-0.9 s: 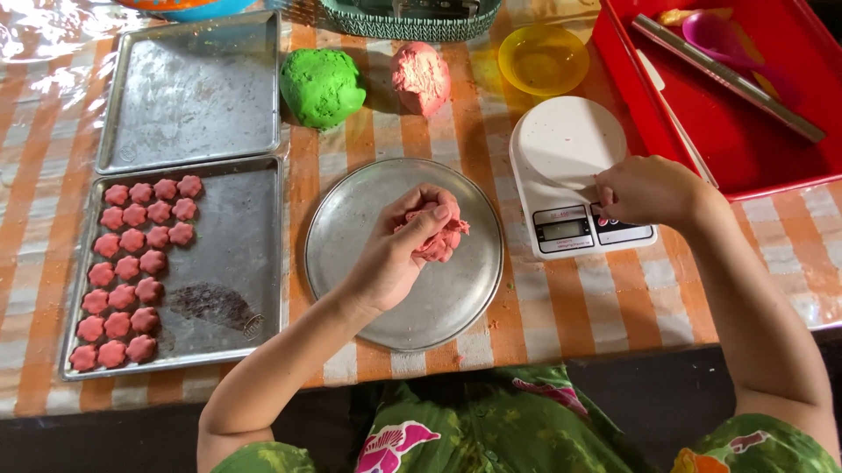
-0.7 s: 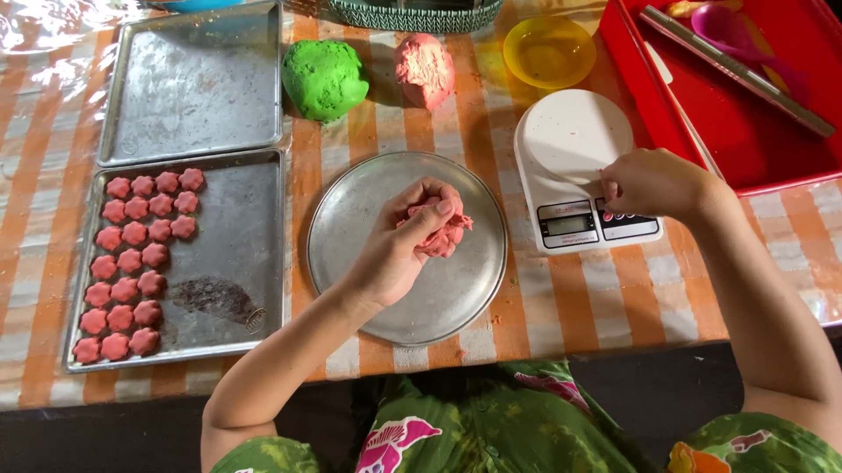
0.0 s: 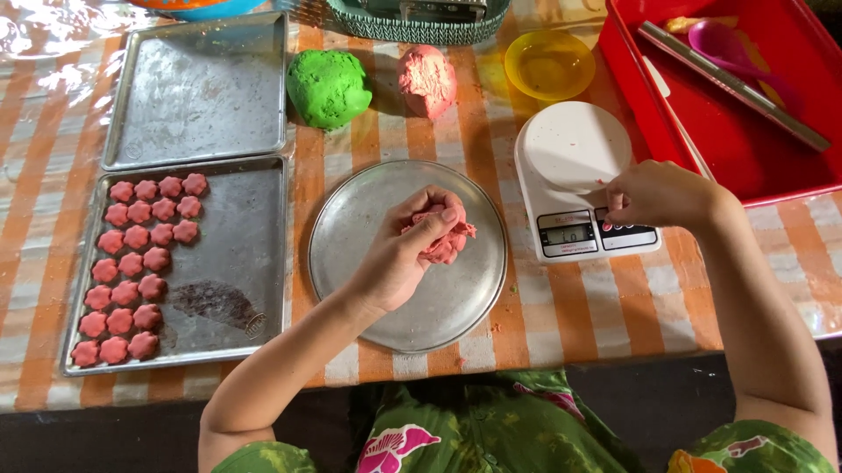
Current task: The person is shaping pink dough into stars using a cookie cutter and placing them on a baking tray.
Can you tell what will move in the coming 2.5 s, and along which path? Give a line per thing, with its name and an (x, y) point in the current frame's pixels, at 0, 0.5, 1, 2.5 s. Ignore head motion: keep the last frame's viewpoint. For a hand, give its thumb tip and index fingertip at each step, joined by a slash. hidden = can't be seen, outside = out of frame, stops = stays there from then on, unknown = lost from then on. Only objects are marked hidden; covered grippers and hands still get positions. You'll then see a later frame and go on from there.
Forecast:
small lump of pink dough: (442, 235) (427, 244) (401, 215) (585, 165)
left hand: (454, 213)/(453, 223) (420, 189)/(428, 230) (378, 182)/(403, 205) (383, 186)/(390, 185)
right hand: (611, 216)/(625, 223) (533, 204)/(539, 188) (395, 213)/(409, 226) (568, 170)/(563, 123)

